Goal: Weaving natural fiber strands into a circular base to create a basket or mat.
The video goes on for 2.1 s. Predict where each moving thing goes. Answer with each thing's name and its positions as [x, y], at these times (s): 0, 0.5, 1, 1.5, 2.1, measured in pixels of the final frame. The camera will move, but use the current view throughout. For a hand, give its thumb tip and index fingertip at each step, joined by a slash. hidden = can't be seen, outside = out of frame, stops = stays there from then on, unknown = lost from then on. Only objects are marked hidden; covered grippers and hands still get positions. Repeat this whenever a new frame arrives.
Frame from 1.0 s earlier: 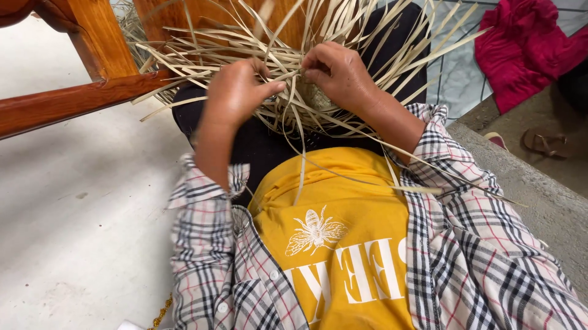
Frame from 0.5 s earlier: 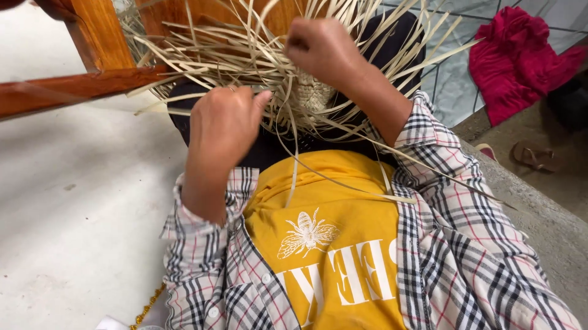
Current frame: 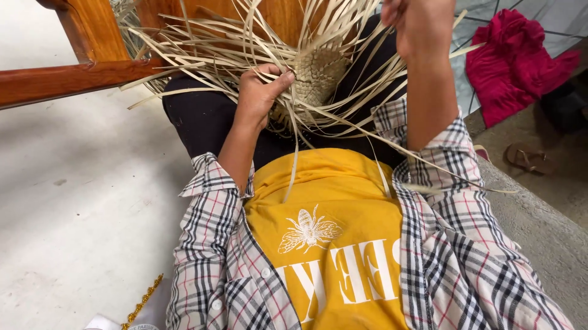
partly woven straw basket with loose strands: [308, 78] [304, 82] [301, 84] [300, 86] [300, 90]
left hand: [291, 79]/[289, 75] [288, 73]/[289, 80] [283, 75]/[284, 80] [278, 77]/[278, 67] [287, 80]/[287, 82]
right hand: outside/[384, 8] [305, 75]/[298, 71] [294, 81]/[297, 81] [293, 75]/[296, 77] [292, 79]/[291, 75]

